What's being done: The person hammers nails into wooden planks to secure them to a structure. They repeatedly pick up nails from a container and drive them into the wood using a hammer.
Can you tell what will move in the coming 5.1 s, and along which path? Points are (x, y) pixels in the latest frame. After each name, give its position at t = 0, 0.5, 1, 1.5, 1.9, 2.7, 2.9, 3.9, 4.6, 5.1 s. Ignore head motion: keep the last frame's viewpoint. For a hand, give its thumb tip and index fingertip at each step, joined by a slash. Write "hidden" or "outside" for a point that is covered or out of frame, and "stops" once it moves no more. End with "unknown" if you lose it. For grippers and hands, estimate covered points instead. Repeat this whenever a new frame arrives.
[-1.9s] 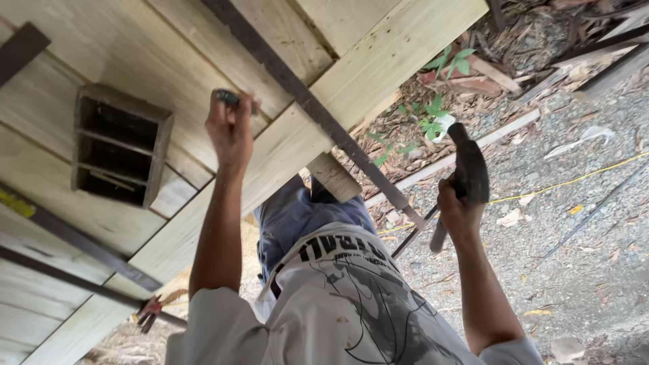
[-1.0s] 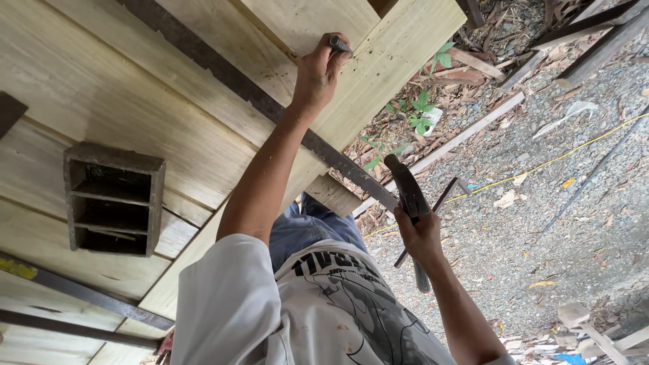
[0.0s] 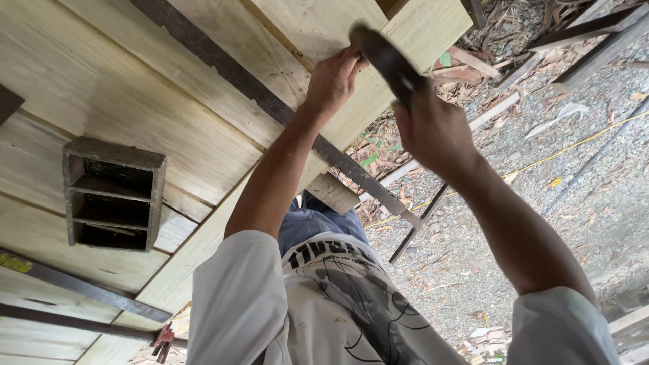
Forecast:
claw hammer with black handle: (404, 83) (402, 88) (395, 199) (318, 180) (309, 187) (309, 185) (308, 181) (311, 175) (317, 174) (317, 175)
dark metal nail punch: (357, 57) (363, 50) (221, 145) (218, 148) (218, 148) (218, 148) (218, 148) (213, 162) (285, 244) (249, 240)
left hand: (366, 61)/(366, 46) (369, 59)/(374, 48) (236, 137)/(226, 143) (181, 185)/(177, 183) (136, 186)/(121, 179) (121, 180)/(114, 188) (113, 195)/(106, 198) (218, 154)/(203, 155) (292, 241)/(283, 240) (254, 235)/(248, 232)
right hand: (404, 102)/(410, 97) (399, 103)/(412, 90) (387, 202)/(395, 196) (317, 188)/(324, 180) (311, 195)/(320, 192) (307, 195)/(318, 193) (306, 192)/(317, 188) (306, 186)/(315, 173) (305, 185)/(320, 174) (304, 185)/(315, 171)

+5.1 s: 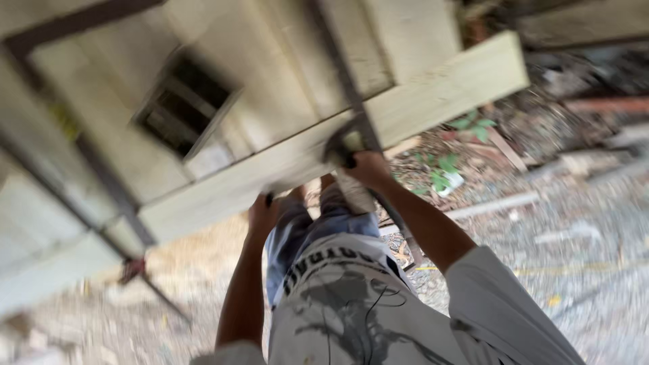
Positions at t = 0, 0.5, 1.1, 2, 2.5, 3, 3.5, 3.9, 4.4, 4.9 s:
claw hammer with black handle: (355, 164) (357, 159) (355, 172) (297, 343) outside outside outside outside outside outside
dark metal nail punch: (269, 200) (279, 222) (292, 281) outside outside outside outside outside outside outside
left hand: (275, 198)/(270, 195) (286, 215)/(264, 218) (299, 281)/(299, 283) outside outside outside outside outside outside outside
right hand: (341, 167)/(354, 161) (345, 165)/(360, 163) (340, 172)/(347, 170) (288, 342)/(294, 340) outside outside outside outside outside outside

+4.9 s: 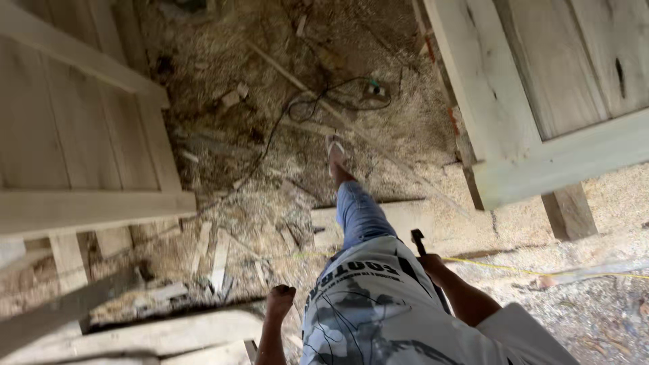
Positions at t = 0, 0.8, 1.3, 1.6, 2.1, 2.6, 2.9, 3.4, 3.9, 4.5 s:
claw hammer with black handle: (426, 260) (369, 2) outside outside outside outside outside outside outside outside
dark metal nail punch: (283, 290) (252, 7) outside hidden hidden hidden hidden hidden hidden outside
left hand: (299, 281)/(295, 291) (255, 5)/(256, 26) outside outside outside outside outside outside outside outside
right hand: (404, 259)/(411, 267) outside outside outside outside outside outside outside outside outside

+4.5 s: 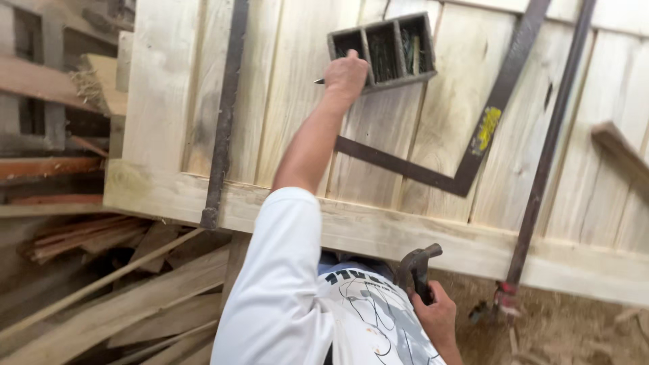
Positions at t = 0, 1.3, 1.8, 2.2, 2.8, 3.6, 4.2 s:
claw hammer with black handle: (424, 290) (364, 214) (186, 176) (150, 183) (126, 172) (133, 174) (129, 163)
dark metal nail punch: (324, 81) (167, 190) (111, 175) (119, 171) (119, 169) (119, 171) (124, 169)
small nail: hidden hidden (122, 165) (130, 160) (129, 160) (131, 161) (134, 161)
left hand: (357, 74)/(357, 75) (176, 177)/(175, 175) (120, 165)/(120, 162) (129, 162)/(128, 159) (128, 163)/(127, 159) (129, 160)/(126, 158) (134, 164)/(130, 162)
right hand: (412, 296)/(421, 295) (350, 213)/(355, 217) (177, 175)/(182, 171) (138, 180)/(144, 176) (109, 172)/(124, 172) (120, 170)/(132, 167) (117, 167)/(125, 158)

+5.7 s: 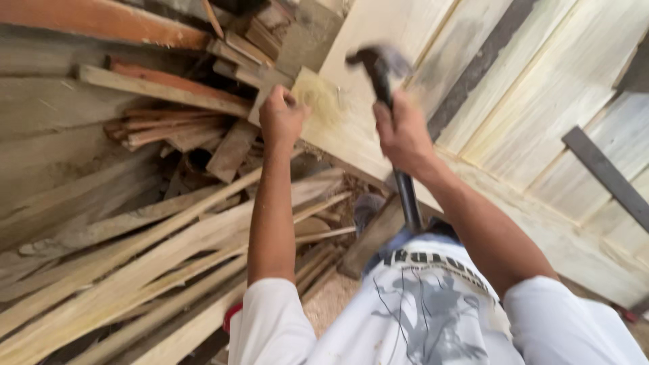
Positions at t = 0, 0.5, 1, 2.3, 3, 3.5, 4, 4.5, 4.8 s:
claw hammer with black handle: (389, 117) (398, 95) (380, 113) (566, 248) (629, 258) (613, 256) (532, 190) (479, 160) (467, 138)
dark metal nail punch: (290, 100) (287, 96) (288, 79) hidden (489, 144) stops
small nail: hidden hidden hidden hidden hidden outside (371, 93) stops
left hand: (306, 104)/(289, 101) (305, 100)/(288, 96) (304, 97)/(288, 94) (499, 138)/(514, 122) outside (641, 88)/outside (370, 96)/(371, 93) (374, 93)/(374, 89) (375, 93)/(375, 90)
right hand: (375, 102)/(382, 110) (383, 105)/(384, 108) (366, 118)/(367, 119) (554, 247)/(566, 245) (616, 252)/(625, 249) (597, 248)/(596, 250) (525, 191)/(520, 195) (469, 152)/(463, 154) (456, 137)/(455, 134)

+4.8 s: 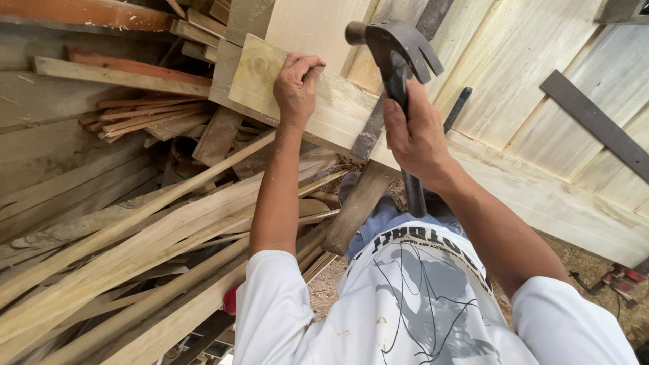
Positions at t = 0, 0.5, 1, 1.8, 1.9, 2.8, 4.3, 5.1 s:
claw hammer with black handle: (401, 101) (377, 92) (382, 72) (393, 72) (379, 83) (370, 102) (496, 195) (593, 199)
left hand: (322, 65)/(322, 62) (321, 63)/(320, 58) (319, 61)/(317, 55) (319, 71)/(319, 66) (319, 69)/(317, 64) (280, 70)/(283, 62) (282, 47)/(285, 45) outside
right hand: (387, 101)/(389, 99) (367, 89)/(372, 86) (367, 80)/(376, 82) (375, 79)/(380, 82) (367, 84)/(373, 90) (352, 91)/(360, 89) (489, 189)/(495, 186) (583, 199)/(587, 201)

